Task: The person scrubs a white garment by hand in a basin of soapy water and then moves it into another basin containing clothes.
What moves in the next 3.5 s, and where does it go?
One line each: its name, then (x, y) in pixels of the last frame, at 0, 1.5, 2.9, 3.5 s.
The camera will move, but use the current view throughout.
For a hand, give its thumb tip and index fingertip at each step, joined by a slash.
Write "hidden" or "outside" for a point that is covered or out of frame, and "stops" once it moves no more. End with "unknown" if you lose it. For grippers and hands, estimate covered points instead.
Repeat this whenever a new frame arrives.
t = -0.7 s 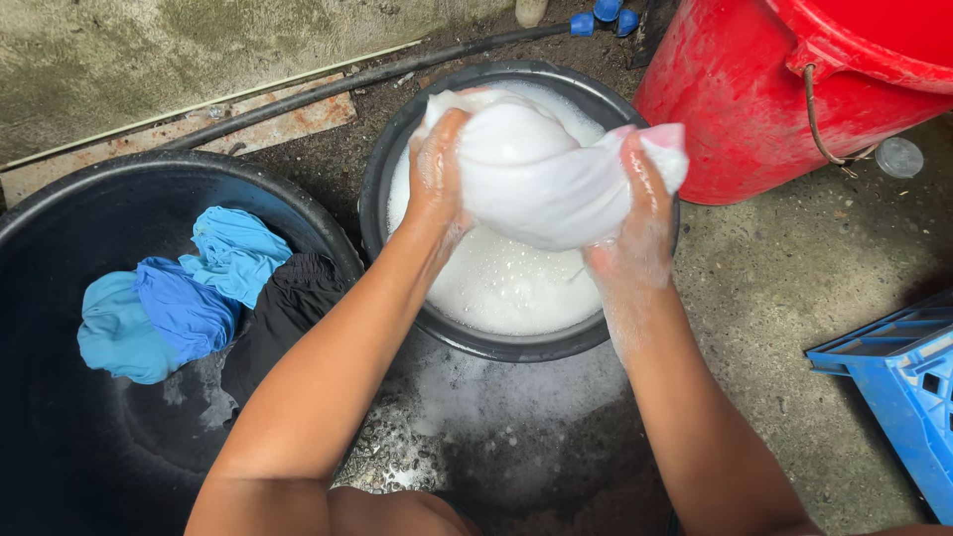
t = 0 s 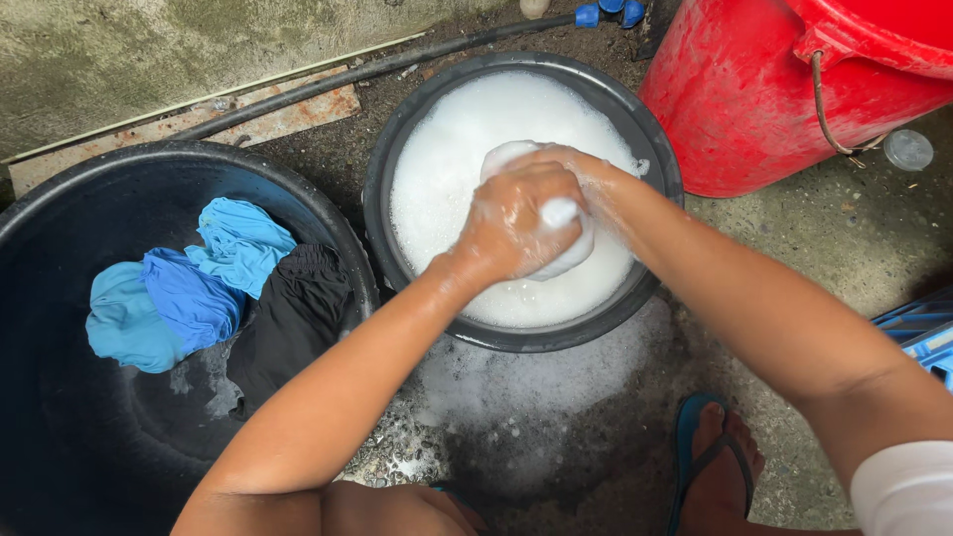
white garment with pink trim: (543, 216) (507, 140) (222, 278) (237, 283)
left hand: (582, 222)/(569, 196) (497, 174)/(467, 133) (288, 325)/(218, 300) (285, 273)/(220, 229)
right hand: (513, 157)/(493, 154) (555, 76)/(535, 72) (287, 323)/(241, 296) (287, 255)/(243, 213)

